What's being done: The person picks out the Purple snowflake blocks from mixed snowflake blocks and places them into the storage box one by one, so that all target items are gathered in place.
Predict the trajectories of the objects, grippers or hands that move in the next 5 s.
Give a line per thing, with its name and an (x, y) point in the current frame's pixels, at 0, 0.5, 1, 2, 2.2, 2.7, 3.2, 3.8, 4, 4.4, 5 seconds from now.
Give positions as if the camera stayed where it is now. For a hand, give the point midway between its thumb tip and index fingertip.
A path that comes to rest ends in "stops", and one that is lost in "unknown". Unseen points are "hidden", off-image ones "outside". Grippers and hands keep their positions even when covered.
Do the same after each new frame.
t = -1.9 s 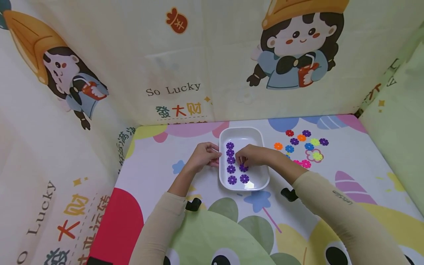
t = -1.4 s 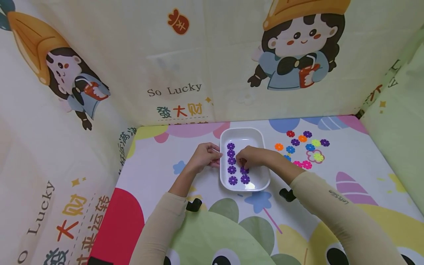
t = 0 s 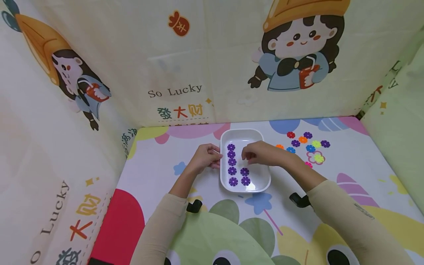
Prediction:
purple snowflake block: (295, 144) (295, 144) (295, 144) (295, 143) (295, 143) (296, 142) (296, 143) (294, 141) (289, 140) (279, 139) (260, 146)
right hand: (246, 164) (260, 154) (286, 144) (295, 144) (295, 144) (296, 144) (297, 143) (294, 142) (290, 141) (278, 140) (259, 145)

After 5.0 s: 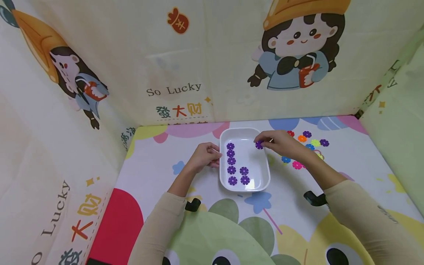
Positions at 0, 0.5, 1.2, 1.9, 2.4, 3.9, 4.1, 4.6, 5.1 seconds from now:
purple snowflake block: (260, 145) (248, 152) (243, 157) (244, 161) stops
right hand: (259, 144) (245, 152) (241, 158) (241, 161) (241, 161) (253, 151) (262, 148) (289, 148) (313, 147)

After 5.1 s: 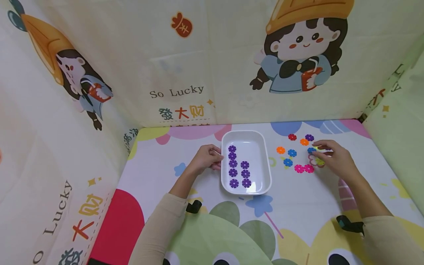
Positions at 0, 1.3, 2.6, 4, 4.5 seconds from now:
purple snowflake block: hidden (326, 146) (328, 146) (275, 136) (258, 140)
right hand: (315, 150) (331, 146) (335, 144) (277, 135) (259, 140)

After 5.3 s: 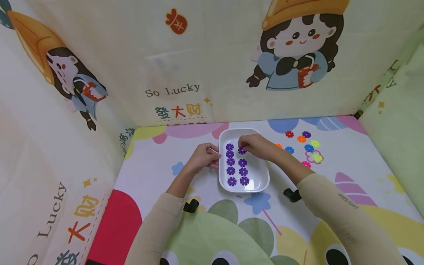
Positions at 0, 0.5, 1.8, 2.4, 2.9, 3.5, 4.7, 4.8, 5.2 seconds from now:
right hand: (241, 150) (239, 151) (239, 154) (237, 152) (241, 146) (259, 144) (307, 132) stops

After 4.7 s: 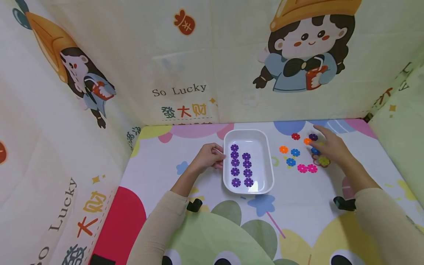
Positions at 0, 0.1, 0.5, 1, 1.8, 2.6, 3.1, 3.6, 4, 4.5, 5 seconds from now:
purple snowflake block: (313, 137) (313, 137) (313, 137) (313, 136) (317, 138) (307, 135) (287, 135) (268, 137) (256, 141) (248, 144) (246, 147)
right hand: (314, 134) (315, 135) (316, 137) (316, 138) (319, 138) (310, 134) (289, 135) (269, 137) (257, 140) (246, 142) (244, 145)

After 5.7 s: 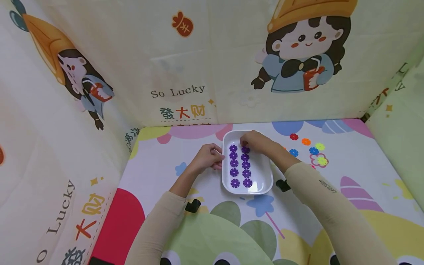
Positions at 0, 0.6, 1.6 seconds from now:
right hand: (244, 147) (242, 146) (254, 140)

